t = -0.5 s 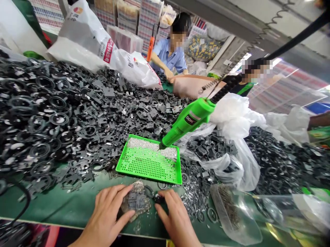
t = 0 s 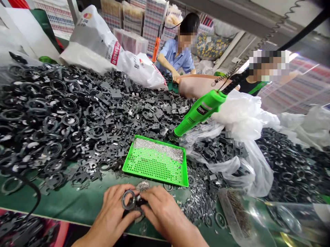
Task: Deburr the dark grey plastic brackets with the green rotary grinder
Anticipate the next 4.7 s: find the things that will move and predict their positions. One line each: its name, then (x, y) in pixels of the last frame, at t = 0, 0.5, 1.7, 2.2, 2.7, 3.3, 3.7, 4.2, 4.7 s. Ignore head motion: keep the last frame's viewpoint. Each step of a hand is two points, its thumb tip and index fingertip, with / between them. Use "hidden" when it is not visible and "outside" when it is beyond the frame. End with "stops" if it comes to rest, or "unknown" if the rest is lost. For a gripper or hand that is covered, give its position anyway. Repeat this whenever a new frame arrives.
green electric rotary tool: (200, 112) (200, 112) (200, 112) (200, 112) (200, 112) (200, 112) (200, 112) (200, 112) (174, 131)
black plastic ring piece: (133, 200) (133, 200) (139, 196) (138, 197) (139, 198) (138, 198) (141, 196) (145, 190) (143, 190)
dark grey bracket cover plate: hidden hidden hidden hidden hidden hidden (153, 131) (142, 209) (145, 212)
left hand: (137, 209)/(137, 196) (136, 208)/(139, 193) (135, 204)/(137, 199) (136, 203)/(137, 199) (136, 204)/(139, 198) (137, 205)/(139, 198) (139, 209)/(135, 199) (134, 210)/(143, 197) (144, 218)/(144, 199)
right hand: (143, 207)/(136, 198) (146, 208)/(139, 207) (145, 194)/(145, 199) (144, 197)/(143, 199) (146, 198)/(145, 201) (144, 193)/(144, 197) (153, 143)/(149, 138) (151, 191)/(150, 193) (166, 143)/(165, 131)

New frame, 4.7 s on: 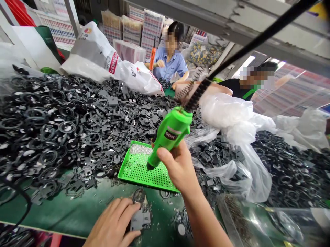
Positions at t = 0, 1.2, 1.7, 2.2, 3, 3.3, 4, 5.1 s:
green electric rotary tool: (169, 136) (201, 194) (216, 193) (196, 166) (223, 179) (207, 175) (180, 203) (151, 158)
green perforated screw tray: (145, 167) (145, 167) (145, 167) (145, 167) (154, 167) stops
black plastic ring piece: (139, 198) (138, 191) (138, 191) (136, 191) (138, 193) (138, 191) stops
dark grey bracket cover plate: (140, 220) (141, 211) (141, 211) (141, 210) (140, 211) (142, 210) (141, 211) (138, 207)
left hand: (139, 227)/(139, 207) (137, 216)/(139, 200) (137, 217)/(139, 200) (137, 217)/(139, 200) (143, 170)/(147, 169) (135, 208)/(134, 196) (139, 219)/(135, 202) (133, 218)/(132, 198)
right hand: (157, 148)/(157, 136) (211, 224)/(176, 180) (211, 213)/(179, 176) (194, 175)/(181, 157) (223, 196)/(197, 163) (206, 184)/(190, 165) (182, 226)/(150, 188) (151, 177)/(141, 153)

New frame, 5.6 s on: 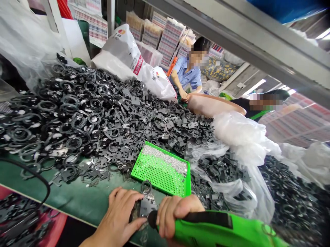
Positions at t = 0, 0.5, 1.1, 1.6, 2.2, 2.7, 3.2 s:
green electric rotary tool: (217, 228) (229, 195) (177, 159) (194, 183) (237, 244) (230, 226) (223, 175)
left hand: (139, 214)/(143, 199) (140, 217)/(142, 199) (146, 218)/(143, 198) (142, 208)/(145, 202) (142, 214)/(144, 199) (134, 218)/(136, 201) unknown
right hand: (201, 233)/(177, 215) (217, 204)/(181, 175) (176, 166)/(164, 151) unknown

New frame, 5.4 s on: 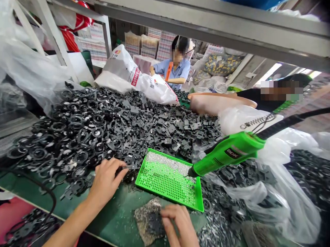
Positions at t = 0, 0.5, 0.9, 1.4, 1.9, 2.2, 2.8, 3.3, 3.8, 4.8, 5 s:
dark grey bracket base: (156, 223) (148, 211) (150, 220) (148, 220) (151, 223) (157, 224) (157, 220) (156, 220) (157, 218) (155, 224) (155, 226)
left hand: (128, 170)/(127, 170) (145, 211)/(134, 224) (135, 221)/(133, 223) (131, 218)/(135, 216) (138, 226)/(145, 213) (146, 233)/(153, 208) (147, 226)/(150, 205) (146, 224)/(151, 205) (148, 226)/(159, 222) (151, 225)/(152, 200) (150, 226)/(151, 209)
right hand: (162, 216)/(157, 219) (150, 216)/(154, 204) (156, 219)/(155, 223) (153, 222)/(152, 227) (155, 233)/(156, 237) (163, 228)/(166, 240) (165, 221)/(169, 235) (164, 223)/(168, 237) (165, 220)/(166, 221) (169, 224)/(161, 212) (162, 222)/(155, 211)

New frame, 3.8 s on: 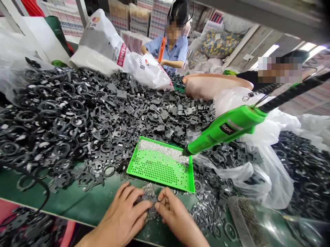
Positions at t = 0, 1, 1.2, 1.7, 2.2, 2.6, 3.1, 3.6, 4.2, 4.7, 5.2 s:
dark grey bracket base: (150, 203) (147, 210) (147, 211) (148, 215) (148, 219) (149, 219) (149, 219) (149, 220) (149, 220) (150, 218) (152, 216)
left hand: (141, 211)/(151, 207) (143, 210)/(144, 188) (143, 210)/(144, 195) (145, 209)/(146, 195) (142, 206)/(146, 202) (142, 207)/(146, 203) (143, 207)/(146, 204) (144, 209)/(147, 204) (145, 208)/(147, 204) (143, 211)/(145, 204) (145, 130)/(147, 129)
right hand: (157, 204)/(159, 205) (161, 208)/(153, 198) (154, 207)/(147, 198) (150, 211)/(145, 197) (144, 201)/(143, 197) (153, 204)/(153, 204) (151, 201)/(152, 205) (151, 202)/(156, 206) (151, 205)/(154, 208) (149, 204)/(149, 196) (160, 198)/(156, 199)

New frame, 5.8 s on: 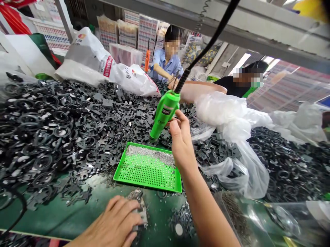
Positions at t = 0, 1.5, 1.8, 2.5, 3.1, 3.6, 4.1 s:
green electric rotary tool: (165, 114) (183, 112) stops
black plastic ring piece: (136, 198) (128, 195) stops
dark grey bracket cover plate: (138, 217) (128, 218) stops
left hand: (126, 229)/(139, 224) (125, 219)/(127, 200) (124, 179)/(125, 178) (126, 181)/(125, 180) (126, 181)/(125, 180) (126, 181)/(125, 181) (110, 186)/(109, 176)
right hand: (172, 120)/(174, 110) (156, 165)/(151, 157) (146, 157)/(140, 153) (132, 165)/(125, 162) (149, 172)/(144, 167) (162, 150)/(163, 153) (170, 145)/(170, 148)

